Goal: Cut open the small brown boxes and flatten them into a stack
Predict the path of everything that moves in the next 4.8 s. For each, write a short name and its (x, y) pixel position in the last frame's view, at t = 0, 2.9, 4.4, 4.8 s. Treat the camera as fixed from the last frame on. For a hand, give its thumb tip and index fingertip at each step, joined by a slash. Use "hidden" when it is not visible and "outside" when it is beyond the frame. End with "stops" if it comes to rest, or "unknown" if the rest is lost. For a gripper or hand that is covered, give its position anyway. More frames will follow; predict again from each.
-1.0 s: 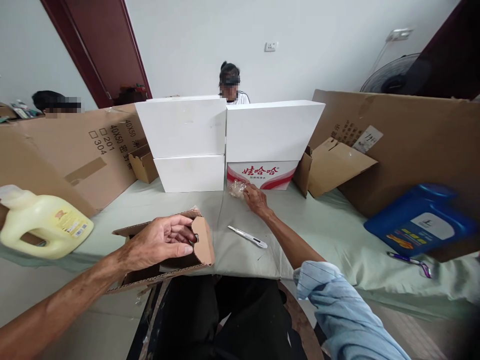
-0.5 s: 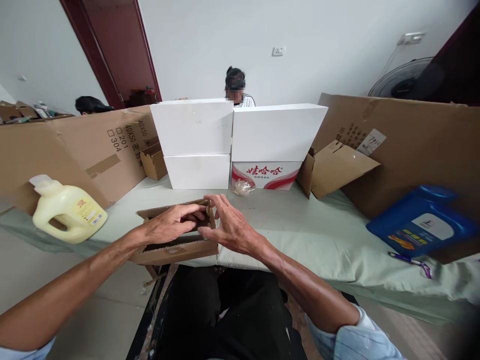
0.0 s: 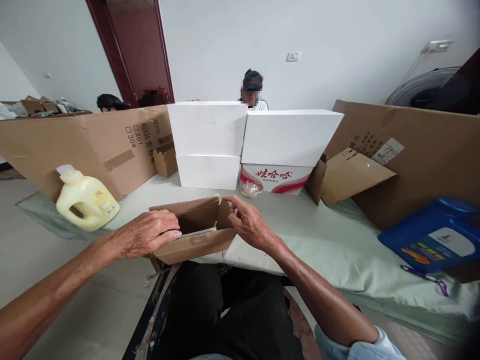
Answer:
small brown cardboard box: (191, 232) (464, 160) (336, 179) (336, 179)
right hand: (234, 215)/(219, 200) (426, 231)/(404, 236) (317, 217)/(315, 221) (254, 233)/(256, 233)

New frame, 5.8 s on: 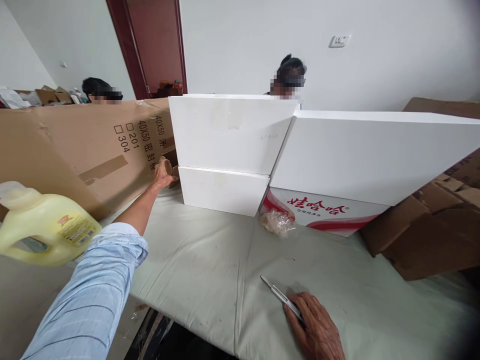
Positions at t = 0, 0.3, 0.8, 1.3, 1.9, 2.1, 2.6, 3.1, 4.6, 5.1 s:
small brown cardboard box: (167, 168) (169, 166) (162, 177) (132, 258) outside outside outside outside outside (209, 346)
strip of clear tape: hidden hidden hidden hidden hidden (225, 350) (225, 350) hidden hidden (191, 280)
right hand: (287, 305)/(287, 301) (287, 304)/(287, 303) (288, 303)/(289, 304) (297, 295)/(298, 300) outside/(270, 312) outside/(277, 325) (275, 328)/(259, 285) (258, 303)/(257, 282) (238, 318)/(232, 285) (236, 320)/(225, 292)

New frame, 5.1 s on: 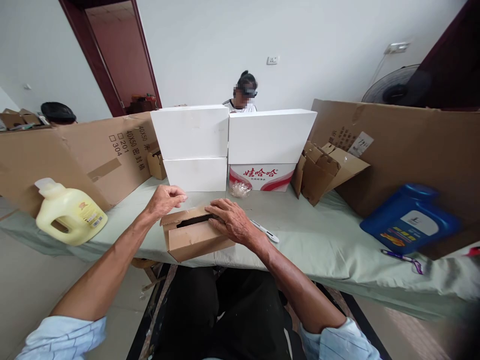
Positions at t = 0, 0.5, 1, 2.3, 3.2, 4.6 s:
small brown cardboard box: (198, 234) (198, 233) (201, 231) (203, 228) (203, 220) (199, 233)
strip of clear tape: (184, 202) (176, 183) (195, 197) (247, 179) (238, 191) hidden
left hand: (190, 198)/(186, 201) (182, 180)/(180, 185) (191, 190)/(196, 192) (205, 219)/(209, 215) (206, 220)/(213, 219) (180, 252)/(185, 225)
right hand: (210, 219)/(203, 211) (210, 215)/(205, 207) (209, 195)/(204, 188) (253, 182)/(254, 186) (243, 195)/(239, 192) (224, 232)/(218, 228)

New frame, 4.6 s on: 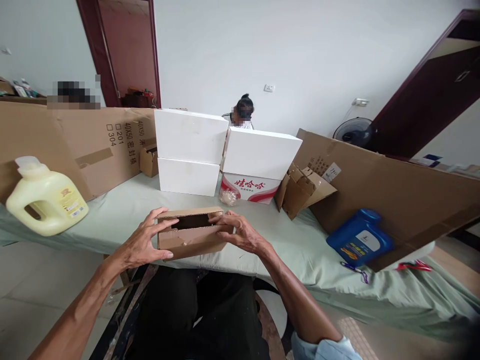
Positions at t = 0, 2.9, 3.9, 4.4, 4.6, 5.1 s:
small brown cardboard box: (193, 232) (360, 201) (321, 187) (319, 193) (317, 192) (309, 188)
right hand: (217, 233)/(212, 229) (346, 223)/(341, 231) (301, 205)/(305, 206) (295, 211)/(295, 212) (297, 214)/(297, 215) (252, 231)/(252, 230)

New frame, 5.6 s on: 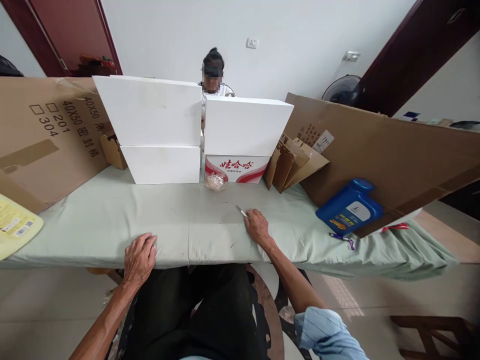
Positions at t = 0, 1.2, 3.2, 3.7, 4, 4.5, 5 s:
small brown cardboard box: (113, 151) (113, 151) (118, 214) (157, 218) (160, 215) (160, 231) (170, 231)
left hand: (152, 246)/(156, 238) (125, 242)/(125, 240) (91, 214)/(59, 227) (133, 240)/(126, 222) (133, 234)/(125, 217) (130, 246)/(117, 229) (141, 254)/(131, 233)
right hand: (246, 217)/(244, 218) (190, 235)/(190, 238) (248, 217)/(245, 217) unknown

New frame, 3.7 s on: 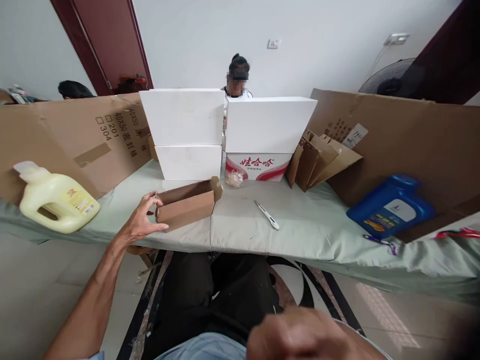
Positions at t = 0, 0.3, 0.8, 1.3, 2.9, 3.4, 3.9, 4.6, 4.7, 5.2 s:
small brown cardboard box: (186, 205) (189, 203) (190, 215) (197, 217) (201, 217) (204, 210) (208, 216) stops
left hand: (167, 223)/(162, 207) (167, 218)/(161, 204) (166, 225)/(156, 211) (174, 233)/(166, 216) (182, 226)/(181, 207) (182, 230)/(185, 196) (182, 226)/(186, 198) (181, 225)/(187, 195) (183, 224)/(191, 198) (193, 224)/(194, 209)

